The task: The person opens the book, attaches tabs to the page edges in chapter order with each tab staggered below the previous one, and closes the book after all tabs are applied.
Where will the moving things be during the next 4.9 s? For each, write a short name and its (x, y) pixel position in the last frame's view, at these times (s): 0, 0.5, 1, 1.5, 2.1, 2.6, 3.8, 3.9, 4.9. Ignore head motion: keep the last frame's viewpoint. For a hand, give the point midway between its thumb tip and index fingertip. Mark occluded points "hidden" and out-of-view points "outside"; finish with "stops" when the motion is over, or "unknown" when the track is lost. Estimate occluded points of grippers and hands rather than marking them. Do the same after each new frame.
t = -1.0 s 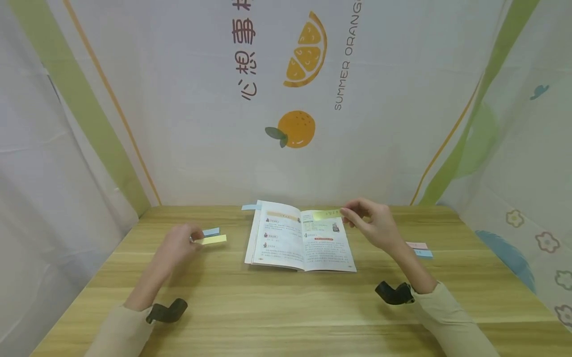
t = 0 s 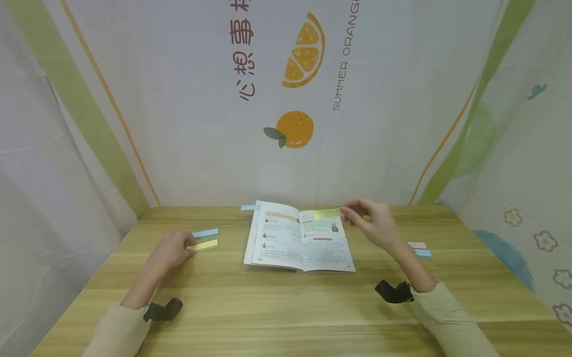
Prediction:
single yellow sticky tab: (328, 213) (334, 209) (340, 205) (345, 203) (347, 204) (350, 209) (352, 222) stops
left hand: (189, 250) (191, 243) (224, 226) (254, 225) (289, 234) (308, 237) (330, 237) (331, 237) (338, 236)
right hand: (339, 212) (344, 207) (348, 204) (352, 202) (354, 202) (355, 206) (355, 219) stops

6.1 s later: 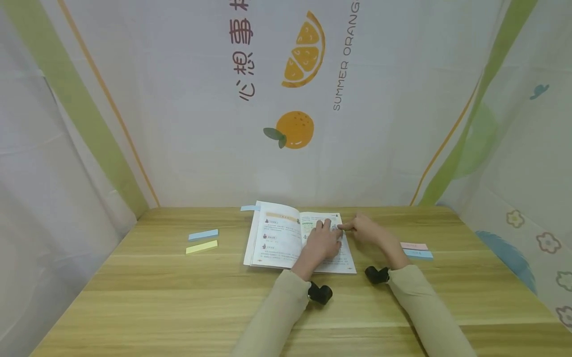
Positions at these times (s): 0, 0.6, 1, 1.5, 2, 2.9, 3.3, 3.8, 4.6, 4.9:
left hand: (338, 237) (338, 236) (337, 236) (336, 239) (331, 236) (310, 234) (299, 242) (284, 250) (274, 258) (274, 258)
right hand: (341, 228) (340, 230) (341, 231) (341, 224) (336, 219) (331, 224) (330, 239) (331, 257) stops

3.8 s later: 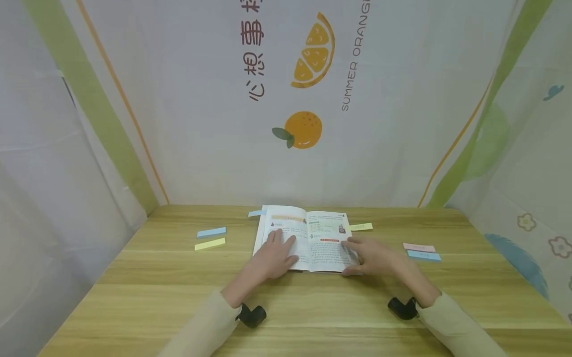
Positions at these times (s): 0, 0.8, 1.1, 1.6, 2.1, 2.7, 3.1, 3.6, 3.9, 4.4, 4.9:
single yellow sticky tab: (360, 227) (360, 227) (360, 227) (358, 232) (356, 234) (361, 220) (361, 218) (360, 221) (360, 211) (360, 212) (352, 198)
left hand: (291, 248) (281, 256) stops
right hand: (338, 257) (340, 260) (340, 260) (338, 259) (337, 255) (346, 242) (344, 247) (339, 254) (346, 243) (345, 241) (341, 231)

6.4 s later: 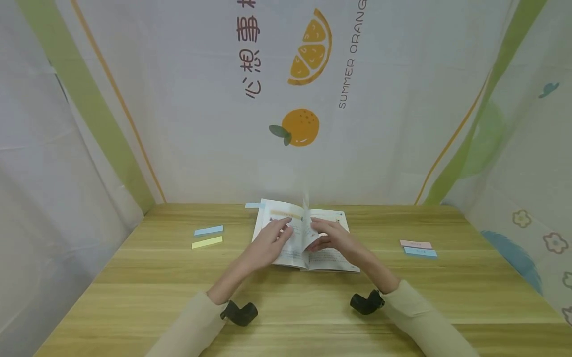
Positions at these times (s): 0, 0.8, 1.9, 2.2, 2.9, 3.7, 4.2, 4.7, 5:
single yellow sticky tab: (307, 198) (270, 196) (251, 225) stops
left hand: (288, 224) (269, 225) (265, 249) (281, 250) unknown
right hand: (304, 225) (298, 242) (293, 248) (293, 248) (298, 220) (295, 218) (297, 226) (298, 238) (298, 248)

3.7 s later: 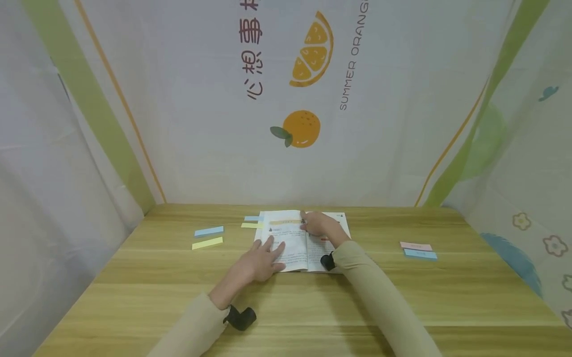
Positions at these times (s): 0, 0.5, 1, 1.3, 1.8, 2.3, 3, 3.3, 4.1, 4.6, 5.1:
right hand: (296, 219) (298, 227) (298, 239) (299, 250) (297, 264) (303, 271) (306, 273) (304, 260) (358, 223) (387, 221) (408, 237)

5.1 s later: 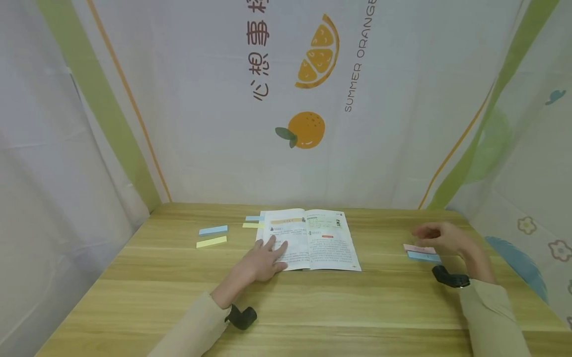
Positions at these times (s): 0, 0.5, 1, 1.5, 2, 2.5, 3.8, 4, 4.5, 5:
pink sticky tab pad: (419, 249) (419, 248) (419, 246) (416, 234) (406, 223) (379, 216) (323, 236) (321, 234) (321, 234) (319, 238)
right hand: (412, 239) (417, 247) (417, 248) (416, 238) (406, 225) (380, 220) (326, 241) (328, 238) (330, 235) (327, 240)

